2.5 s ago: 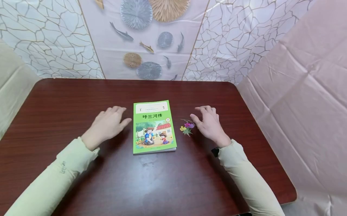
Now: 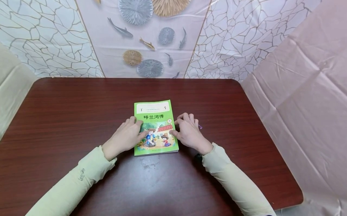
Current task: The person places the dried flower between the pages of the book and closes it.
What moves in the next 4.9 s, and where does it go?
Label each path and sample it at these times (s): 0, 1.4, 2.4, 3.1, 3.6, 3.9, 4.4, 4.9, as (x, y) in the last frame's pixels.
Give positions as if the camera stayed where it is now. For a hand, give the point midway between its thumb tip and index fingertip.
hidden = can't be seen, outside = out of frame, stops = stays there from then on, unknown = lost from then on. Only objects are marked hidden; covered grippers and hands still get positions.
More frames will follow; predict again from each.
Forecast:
green paperback book: (155, 127) (137, 124) (140, 125) (140, 125) (135, 126) stops
thin dried flower sprig: (191, 121) (191, 121) (191, 121) (193, 120) (194, 118) (194, 114) (175, 114) (162, 122)
left hand: (149, 128) (119, 104) (124, 108) (123, 109) (107, 105) (103, 107) (104, 110) (108, 112)
right hand: (175, 128) (135, 137) (203, 120) (204, 126) (205, 124) (203, 121) (186, 119) (174, 119)

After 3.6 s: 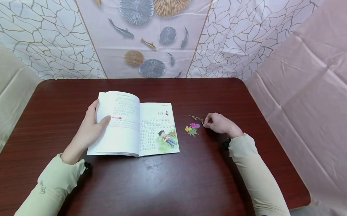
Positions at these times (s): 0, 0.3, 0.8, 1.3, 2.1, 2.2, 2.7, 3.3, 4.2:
thin dried flower sprig: (197, 118) (196, 114) (178, 114) (164, 123) (162, 123) stops
left hand: (109, 107) (105, 108) (106, 112) (110, 113) (118, 124) (118, 124) (119, 124) (121, 122) (135, 116)
right hand: (208, 124) (206, 121) (188, 119) (176, 120) (173, 120) (172, 120) (170, 120) (173, 116) (192, 115)

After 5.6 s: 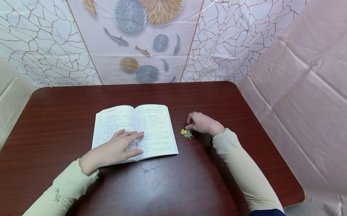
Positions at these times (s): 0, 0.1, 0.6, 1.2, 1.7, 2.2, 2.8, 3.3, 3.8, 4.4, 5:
pink dried flower: (188, 127) (187, 127) (187, 127) (188, 126) (186, 122) (169, 122) (157, 129) stops
left hand: (147, 142) (147, 142) (147, 144) (148, 144) (147, 144) (147, 145) (147, 145) (147, 145) (147, 145) (148, 145) (130, 131)
right hand: (191, 126) (191, 127) (191, 127) (192, 127) (190, 123) (173, 122) (161, 129) (160, 128) (162, 127) (163, 126) (164, 124)

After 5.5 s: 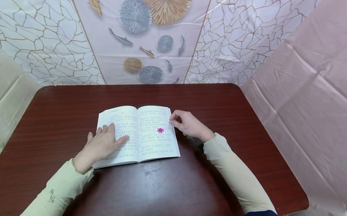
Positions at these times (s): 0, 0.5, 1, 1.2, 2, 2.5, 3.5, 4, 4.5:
left hand: (125, 130) (126, 131) (126, 133) (126, 133) (139, 126) (149, 132) (152, 154) (151, 153) (133, 139)
right hand: (174, 122) (185, 121) (189, 121) (191, 122) (191, 124) (190, 127) (188, 134) stops

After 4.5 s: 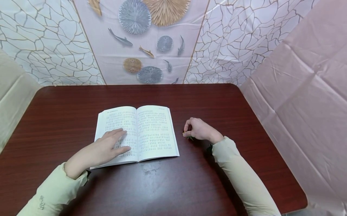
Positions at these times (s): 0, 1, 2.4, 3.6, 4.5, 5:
yellow dried flower: (184, 133) (184, 129) (166, 128) (161, 127) stops
left hand: (132, 139) (119, 136) (124, 138) (127, 139) stops
right hand: (188, 134) (186, 130) (170, 128) (165, 127) (166, 126) (174, 120)

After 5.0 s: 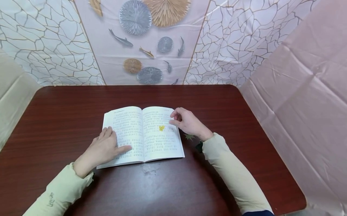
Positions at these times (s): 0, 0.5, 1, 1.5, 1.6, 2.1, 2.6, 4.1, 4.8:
green star-shaped dried leaf: (189, 137) (189, 137) (188, 134) (188, 135) (188, 135) (188, 135) (189, 134) (192, 123) (170, 121)
right hand: (174, 120) (191, 131) (192, 135) (193, 135) (192, 135) (193, 134) (193, 133) (195, 120) (175, 121)

